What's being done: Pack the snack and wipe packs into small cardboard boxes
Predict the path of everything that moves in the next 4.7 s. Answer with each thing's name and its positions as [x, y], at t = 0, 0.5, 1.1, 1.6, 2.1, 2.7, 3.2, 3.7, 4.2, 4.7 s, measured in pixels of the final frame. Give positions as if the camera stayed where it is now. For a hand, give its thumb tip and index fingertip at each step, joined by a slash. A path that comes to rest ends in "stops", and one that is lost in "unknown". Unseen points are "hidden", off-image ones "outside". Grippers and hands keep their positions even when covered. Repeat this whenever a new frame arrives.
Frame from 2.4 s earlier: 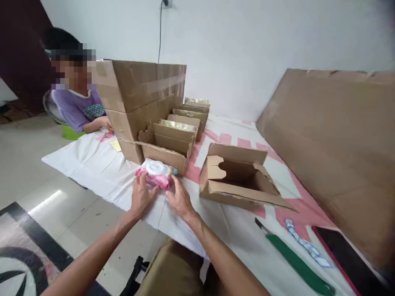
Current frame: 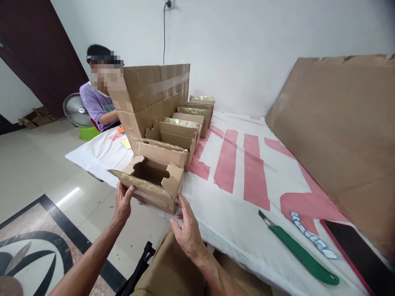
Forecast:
small open cardboard box with notched flaps: [152, 179] [153, 178] [158, 175] [163, 169] stops
small cardboard box with ribbed torn top: hidden hidden hidden [111, 148] [111, 148] [111, 148] [115, 149] [84, 171] [96, 266] [279, 261]
left hand: [132, 184]/[129, 177] [146, 200]/[128, 184] [155, 195]/[135, 178] [162, 188]/[142, 173] [161, 189]/[142, 174] [105, 154]/[92, 150] [107, 139]/[101, 136] [71, 167]/[65, 166] [78, 256]/[83, 244] [203, 225]/[197, 202]
right hand: [175, 220]/[178, 195] [174, 214]/[179, 193] [174, 210]/[180, 190] [179, 206]/[182, 190] [184, 203]/[188, 192] [170, 214]/[164, 213] [123, 179]/[132, 161] [107, 209]/[116, 184] [166, 270]/[164, 253] [279, 270]/[294, 257]

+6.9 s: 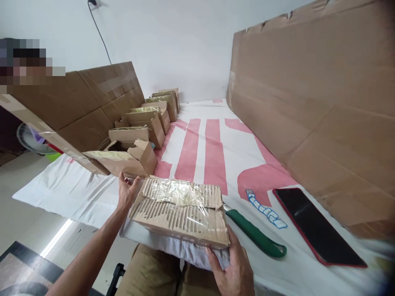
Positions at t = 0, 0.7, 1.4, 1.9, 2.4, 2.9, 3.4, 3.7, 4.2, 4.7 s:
small cardboard box with ribbed torn top: [181, 210] [173, 208] [172, 209] [169, 211] [171, 209] [158, 212] stops
green utility knife: [254, 234] [254, 234] [239, 220] [238, 214] [179, 203] [176, 203] [174, 205] [177, 207] [176, 203] [184, 205]
left hand: [140, 177]/[124, 172] [128, 214]/[139, 199] [137, 203]/[143, 192] [134, 201]/[140, 187] [142, 202]/[151, 191] [144, 225]/[147, 212] [152, 228]/[159, 219] stops
right hand: [211, 245]/[224, 222] [202, 246]/[206, 233] [239, 225]/[235, 212] [234, 225]/[233, 209] [178, 208]/[184, 203] [174, 204]/[182, 204] [172, 205]/[179, 203] [173, 210]/[182, 210] [178, 207]/[185, 207] [185, 206]/[192, 211]

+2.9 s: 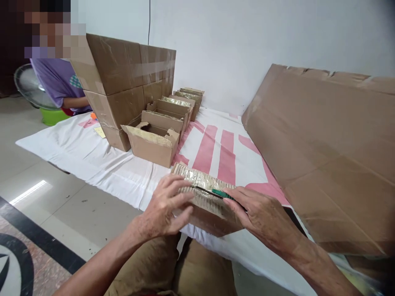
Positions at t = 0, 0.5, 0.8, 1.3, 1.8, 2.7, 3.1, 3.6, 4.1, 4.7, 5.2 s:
green utility knife: [222, 195] [217, 196] [221, 198] [217, 195] [221, 198] [238, 202] [237, 204] [239, 204] [228, 200] [230, 200] [252, 202]
left hand: [190, 205]/[196, 195] [193, 209]/[200, 204] [194, 210]/[201, 204] [193, 209]/[200, 204] [193, 210]/[201, 205] [193, 211]/[201, 205] [194, 210]/[202, 205] [194, 211]/[200, 206] [197, 212]/[206, 209] [199, 214]/[206, 211] [206, 221]/[221, 210]
right hand: [228, 195]/[224, 197] [221, 195]/[219, 195] [223, 200]/[222, 201] [222, 198]/[222, 200] [226, 199]/[227, 204] [242, 203]/[239, 203] [244, 206]/[242, 208] [244, 207]/[243, 207] [235, 201]/[231, 202] [237, 202]/[234, 203] [256, 204]/[246, 199]

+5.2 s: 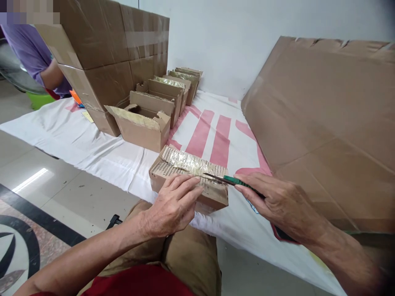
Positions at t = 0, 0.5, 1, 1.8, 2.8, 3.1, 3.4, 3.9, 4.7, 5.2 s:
small cardboard box with ribbed torn top: [190, 178] [190, 179] [189, 179] [191, 176] [192, 182] [194, 178] [189, 177] [190, 182] [193, 191] [200, 198]
green utility knife: [236, 182] [241, 199] [241, 225] stops
yellow snack box: hidden hidden hidden [196, 170] [196, 170] [196, 170] [196, 170] [196, 170] [195, 162] [210, 179]
left hand: [190, 200]/[204, 190] [188, 196]/[199, 193] [182, 192]/[193, 190] [197, 182]/[208, 180] [207, 151]/[208, 144] [161, 158]/[162, 149] [156, 175]/[154, 156] [157, 189]/[162, 179] [159, 191]/[166, 188] [156, 178]/[155, 147]
right hand: [240, 184]/[232, 180] [240, 202]/[237, 194] [222, 181]/[217, 173] [228, 156]/[223, 162] [221, 157]/[220, 163] [244, 167]/[233, 163] [203, 182]/[203, 172] [197, 215]/[194, 216] [207, 169]/[208, 152] [227, 177]/[224, 145]

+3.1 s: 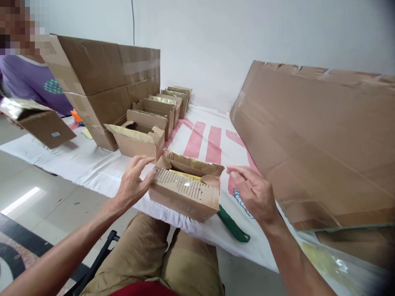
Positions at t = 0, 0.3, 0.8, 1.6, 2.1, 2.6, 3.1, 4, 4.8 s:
small cardboard box with ribbed torn top: [186, 186] [183, 186] [183, 189] [186, 198] [193, 205] stops
yellow snack box: [185, 175] [185, 175] [185, 175] [186, 171] [195, 183] [168, 183] [141, 74] [138, 158] [132, 155]
left hand: [156, 169]/[157, 160] [152, 185]/[150, 168] [152, 197]/[157, 188] [155, 200]/[161, 197] [150, 186]/[149, 159] [128, 203]/[140, 170] [52, 86]/[94, 75] [124, 172]/[122, 159] [119, 168]/[125, 156]
right hand: [228, 172]/[220, 170] [195, 189]/[195, 179] [190, 220]/[188, 221] [197, 176]/[197, 161] [206, 181]/[204, 155] [200, 209]/[207, 149] [164, 95]/[188, 52] unknown

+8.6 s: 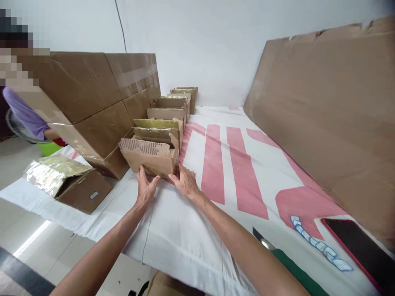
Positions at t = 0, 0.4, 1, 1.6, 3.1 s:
green utility knife: [287, 261] [287, 261] [287, 261] [287, 261] [215, 218]
small cardboard box with shiny taped top: [69, 184] [69, 184] [64, 187] [202, 245] [206, 255]
left hand: [158, 175]/[143, 163] [97, 218]/[106, 213] [34, 186]/[37, 188] [152, 259]/[151, 243] [159, 217]/[165, 224]
right hand: [170, 175]/[174, 167] [171, 202]/[169, 192] [87, 211]/[98, 182] [253, 290]/[242, 248] [211, 226]/[209, 217]

